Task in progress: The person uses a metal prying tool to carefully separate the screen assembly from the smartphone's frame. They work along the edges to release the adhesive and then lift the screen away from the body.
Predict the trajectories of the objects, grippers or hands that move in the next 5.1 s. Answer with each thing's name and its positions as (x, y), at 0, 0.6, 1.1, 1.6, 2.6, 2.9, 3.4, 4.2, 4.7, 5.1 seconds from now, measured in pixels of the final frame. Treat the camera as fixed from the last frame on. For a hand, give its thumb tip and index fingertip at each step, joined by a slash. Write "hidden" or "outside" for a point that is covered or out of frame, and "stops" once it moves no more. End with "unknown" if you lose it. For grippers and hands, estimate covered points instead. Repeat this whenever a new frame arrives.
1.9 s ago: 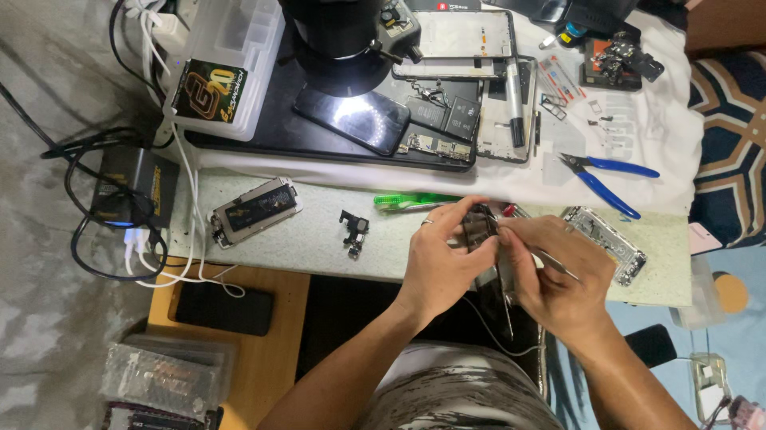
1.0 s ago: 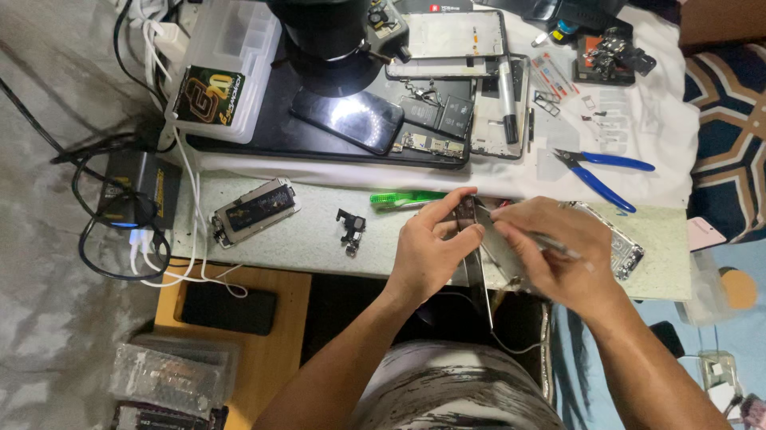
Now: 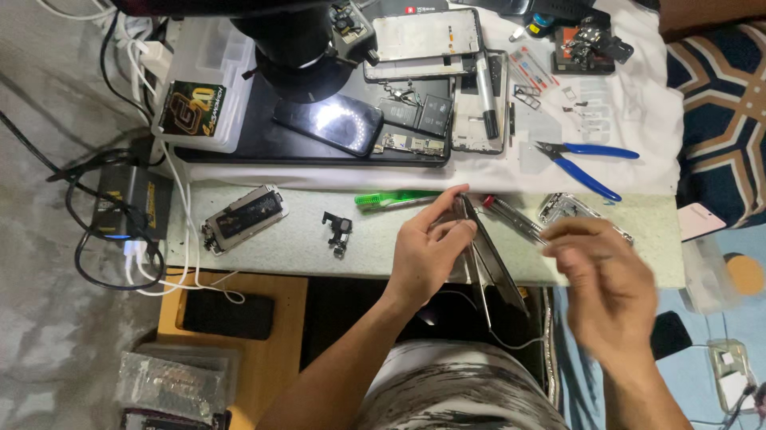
cracked smartphone screen assembly: (494, 257) (496, 233) (500, 229) (502, 230) (480, 253) (480, 251) (483, 257) (492, 268) (492, 269) (507, 266)
smartphone body frame: (475, 263) (461, 254) (455, 255) (456, 255) (433, 272) (432, 272) (431, 272) (511, 267) (518, 263) (533, 256)
thin metal prying tool: (574, 248) (522, 265) (537, 251) (556, 265) (514, 305) (521, 302) (517, 298) (575, 305) (588, 310) (603, 294)
left hand: (472, 225)/(470, 189) (451, 206)/(458, 176) (449, 203)/(459, 180) (452, 207)/(458, 176) (445, 209)/(451, 199) (445, 208)/(450, 198) (450, 219)/(447, 210) (339, 288)/(320, 270) (326, 230)/(313, 224) (326, 237)/(309, 231)
right hand: (564, 249)/(550, 246) (516, 261)/(513, 243) (523, 249)/(524, 232) (523, 248)/(523, 230) (496, 277)/(498, 262) (497, 279)/(502, 264) (499, 286)/(501, 269) (534, 278)/(541, 267) (544, 280)/(549, 272) (556, 275)/(559, 264)

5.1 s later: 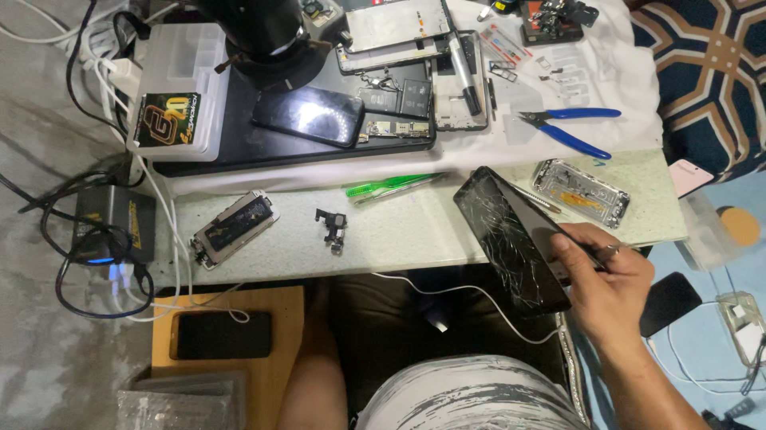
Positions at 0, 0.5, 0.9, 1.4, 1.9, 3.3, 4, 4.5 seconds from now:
cracked smartphone screen assembly: (510, 241) (511, 232) (488, 243) (450, 212) (450, 207) (464, 212) (463, 215) (470, 203)
smartphone body frame: (534, 227) (502, 251) (474, 271) (446, 239) (439, 227) (449, 240) (448, 243) (444, 226)
thin metal prying tool: (608, 252) (585, 235) (529, 266) (512, 280) (551, 244) (549, 237) (551, 247) (539, 244)
left hand: (328, 250)/(311, 247) (379, 294)/(358, 272) (453, 283)/(404, 194) (410, 215)/(393, 157) (409, 202)/(395, 158) (431, 218)/(411, 171) (426, 219)/(411, 171) (434, 201)/(417, 170)
right hand: (559, 242)/(560, 231) (551, 230)/(541, 224) (531, 236)/(508, 227) (509, 240)/(499, 244) (506, 243)/(511, 236) (484, 252)/(492, 222) (490, 253)/(502, 216) (487, 251)/(487, 241)

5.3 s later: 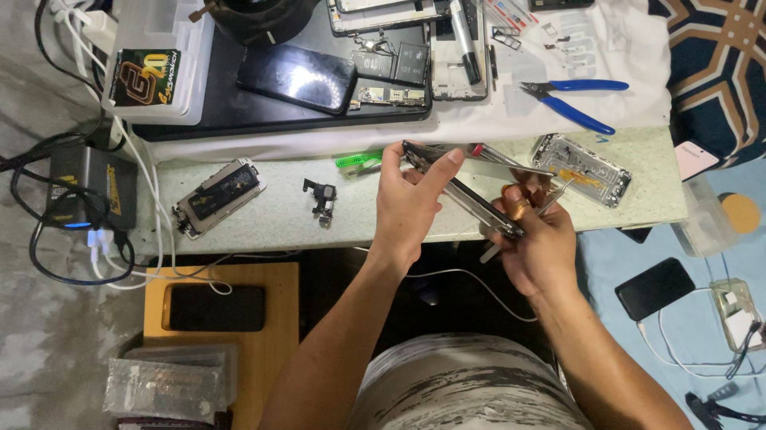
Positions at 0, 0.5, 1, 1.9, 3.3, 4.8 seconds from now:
cracked smartphone screen assembly: (476, 170) (475, 167) (468, 180) (458, 197) (468, 202) (505, 242)
smartphone body frame: (461, 191) (449, 193) (445, 206) (434, 231) (433, 231) (421, 276)
thin metal prying tool: (533, 215) (542, 226) (552, 223) (496, 205) (506, 206) (532, 234)
left hand: (456, 156)/(428, 148) (435, 157)/(415, 142) (439, 175)/(415, 131) (420, 183)/(422, 138) (424, 187)/(437, 156) (429, 248)/(446, 216)
right hand: (512, 191)/(513, 186) (523, 202)/(524, 204) (545, 203)/(541, 194) (471, 245)/(469, 199) (488, 237)/(480, 201) (533, 262)/(507, 245)

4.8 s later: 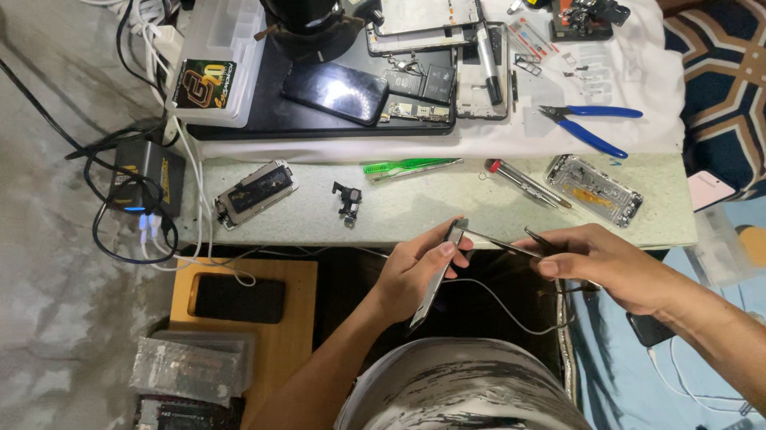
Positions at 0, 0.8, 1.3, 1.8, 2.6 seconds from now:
cracked smartphone screen assembly: (518, 248) (530, 242) (587, 211) (537, 194) (508, 201)
smartphone body frame: (438, 274) (437, 275) (433, 270) (410, 261) (411, 225)
thin metal prying tool: (545, 241) (559, 230) (596, 209) hidden hidden
left hand: (447, 246)/(463, 220) (453, 249)/(468, 221) (445, 240)/(460, 231) (396, 208)/(440, 220) (403, 183)/(447, 178)
right hand: (545, 266)/(520, 252) (548, 259)/(531, 242) (591, 241)/(586, 210) (564, 209)/(552, 217) (545, 191)/(496, 198)

